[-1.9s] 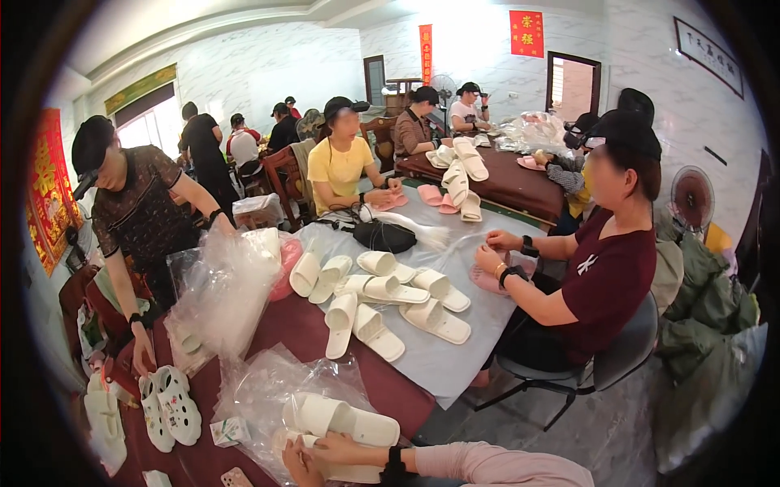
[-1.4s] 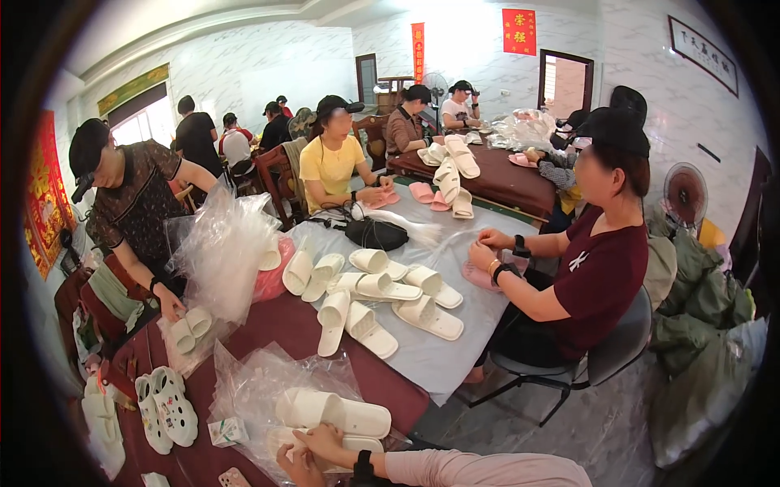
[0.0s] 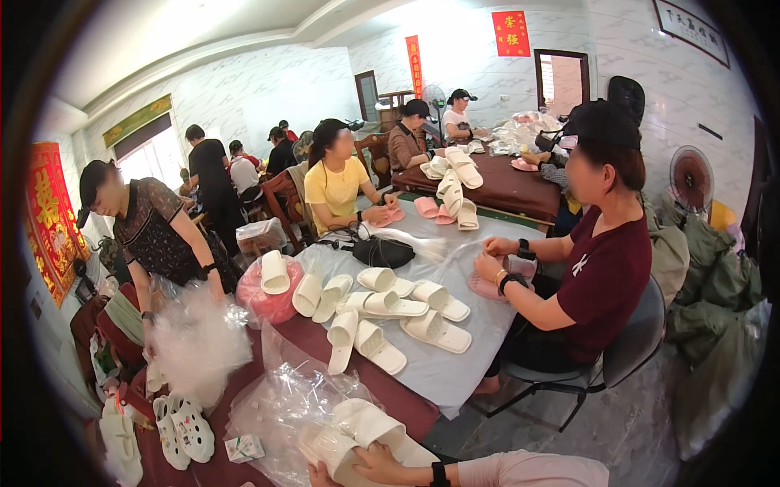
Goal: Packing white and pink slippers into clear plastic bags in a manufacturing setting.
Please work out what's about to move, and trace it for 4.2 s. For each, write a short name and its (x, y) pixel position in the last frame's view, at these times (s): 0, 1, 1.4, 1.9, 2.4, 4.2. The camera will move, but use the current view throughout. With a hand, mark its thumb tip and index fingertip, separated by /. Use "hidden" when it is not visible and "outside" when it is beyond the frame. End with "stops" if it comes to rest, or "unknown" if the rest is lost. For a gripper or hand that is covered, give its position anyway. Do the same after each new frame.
pair of white slippers: (363, 448) (359, 445) (357, 444) (354, 443) (358, 437) (353, 432)
clear plastic bag: (299, 420) (299, 420) (299, 420) (299, 420) (299, 420) (318, 427)
left hand: (318, 462)/(325, 459) (342, 475)/(344, 470) (346, 471)/(344, 468) (339, 469)/(340, 470) (359, 473)/(352, 467) (364, 471)/(355, 470)
right hand: (358, 465)/(358, 451) (351, 466)/(349, 446) (364, 464)/(349, 450) (379, 416)/(369, 393) (385, 416)/(376, 398) (401, 419)/(404, 419)

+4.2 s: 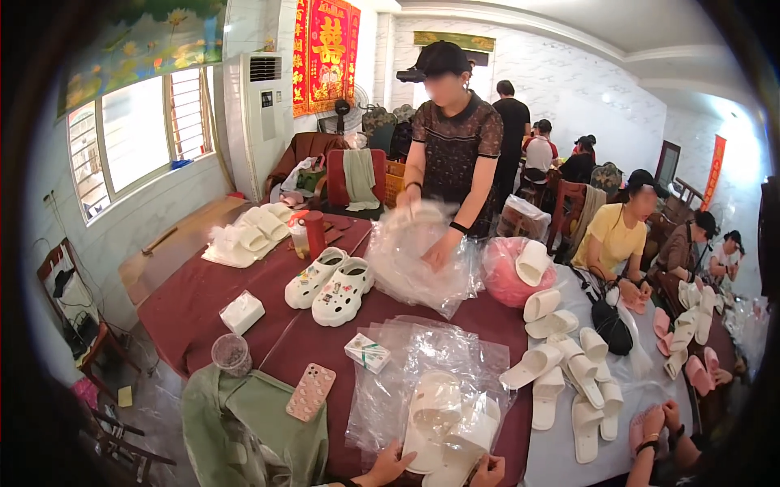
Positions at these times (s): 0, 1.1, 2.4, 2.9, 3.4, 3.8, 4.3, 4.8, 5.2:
pair of white slippers: (451, 427) (457, 423) (461, 423) (461, 422) (464, 417) (468, 403) stops
left hand: (415, 456)/(409, 447) (419, 448)/(418, 447) (416, 450)/(418, 448) (415, 451)/(418, 447) (414, 450)/(417, 448) (416, 452)/(419, 447) (412, 447)/(416, 449) (404, 443)/(412, 455) (405, 447)/(411, 459)
right hand: (489, 456)/(488, 458) (428, 472)/(429, 458) outside/(468, 451) (457, 485)/(482, 451) (469, 477)/(485, 450) (478, 455)/(494, 452) (443, 454)/(453, 445) (430, 466)/(437, 454) (425, 456)/(436, 444)

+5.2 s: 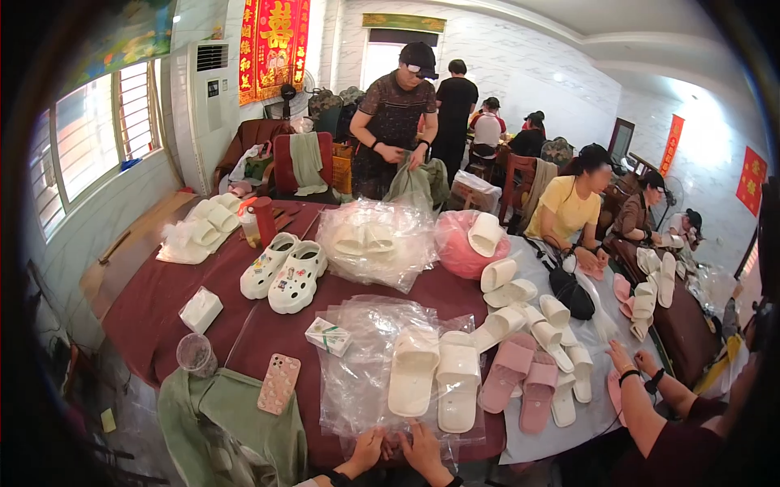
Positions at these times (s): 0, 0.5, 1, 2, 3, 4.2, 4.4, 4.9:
pair of white slippers: (436, 375) (436, 375) (436, 375) (434, 372) (420, 385) (442, 395) (444, 394) hidden
clear plastic bag: (397, 380) (396, 380) (400, 378) (416, 378) (426, 398) (451, 408) (454, 406) hidden
left hand: (380, 428)/(388, 440) (379, 428)/(389, 441) (379, 429)/(390, 440) (394, 425)/(403, 417) (399, 454)/(402, 438) (399, 438)/(401, 417) (387, 412)/(387, 391) (382, 418)/(372, 400)
right hand: (401, 435)/(410, 421) (398, 434)/(405, 418) (396, 430)/(403, 411) (424, 425)/(446, 393) (459, 421)/(464, 407) (443, 434)/(447, 414) (433, 409)/(436, 389) unknown

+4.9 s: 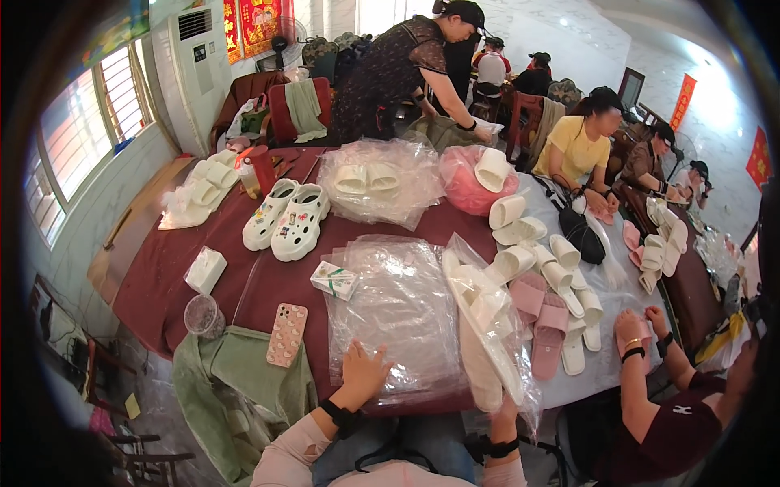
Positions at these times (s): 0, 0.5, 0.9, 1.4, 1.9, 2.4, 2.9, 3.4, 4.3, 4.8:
white label bundle with green band: (334, 280) (332, 270) (340, 284) (353, 289) (356, 292) stops
green woven sack: (241, 399) (241, 399) (241, 399) (241, 399) (241, 399) (241, 399) (220, 410) (236, 403) (238, 375) (243, 380)
left hand: (392, 364)/(382, 344) (342, 273)/(346, 258) (332, 289)/(339, 268) (366, 299)/(362, 278) (341, 394)/(348, 374) (251, 443)/(227, 431) (229, 480)/(226, 481) (220, 447)/(204, 437) (212, 458)/(205, 454) (247, 390)/(233, 370)

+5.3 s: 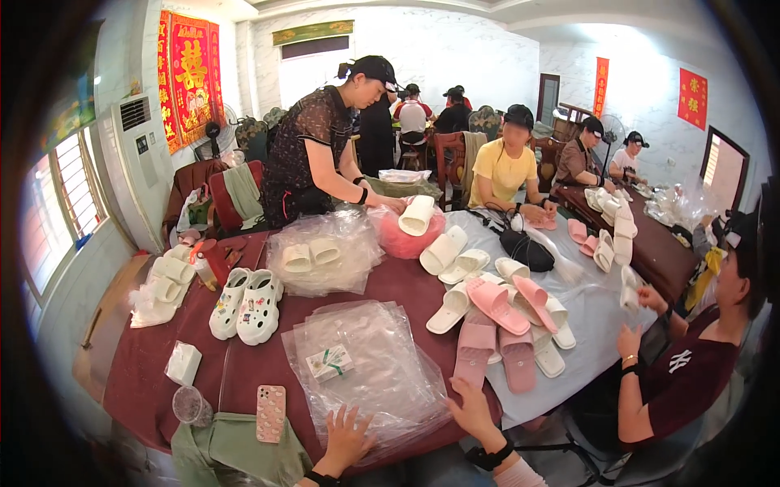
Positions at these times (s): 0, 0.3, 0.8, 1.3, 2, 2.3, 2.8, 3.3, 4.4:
dusty pink slipper: (474, 349) (474, 349) (473, 349) (466, 370) (459, 388) stops
left hand: (373, 435)/(370, 417) (379, 437)/(373, 418) (380, 436)/(375, 418) (365, 470)/(362, 449) outside outside outside outside outside
right hand: (446, 401)/(454, 380) (449, 394)/(473, 370) (455, 388)/(474, 362) (468, 409)/(478, 383) (473, 432)/(474, 400) (472, 431)/(473, 398) (473, 432)/(475, 399) (472, 434)/(472, 402) (479, 433)/(475, 402)

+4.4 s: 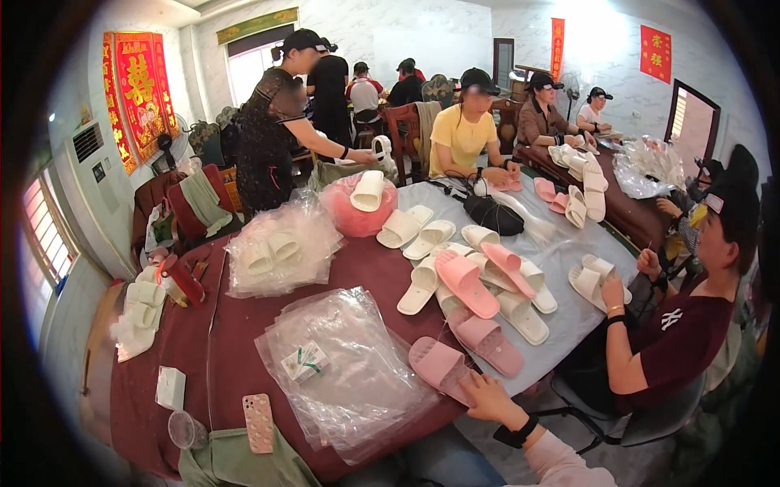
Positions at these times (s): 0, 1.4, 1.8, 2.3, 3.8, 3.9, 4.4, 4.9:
dusty pink slipper: (444, 371) (407, 468) (403, 447) (405, 433) (364, 411) (365, 410) (388, 396) (369, 410)
dusty pink slipper: (486, 341) (382, 441) (411, 420) (418, 406) (392, 381) (394, 380) (431, 381) (424, 392)
clear plastic bag: (347, 371) (352, 367) (350, 369) (350, 370) (363, 383) (366, 382) (396, 372) (390, 373)
left hand: outside (355, 419)/(356, 403) (356, 412)/(356, 393) (362, 410)/(363, 386) (315, 378)/(299, 355) (317, 377)/(296, 355) (320, 377)/(298, 360) (348, 401)/(362, 402)
right hand: (470, 411)/(461, 380) (435, 466)/(409, 455) (429, 452)/(416, 433) (418, 439)/(413, 421) (377, 395)/(377, 398) (379, 393)/(377, 397) (407, 397)/(407, 398) (369, 413)/(379, 403)

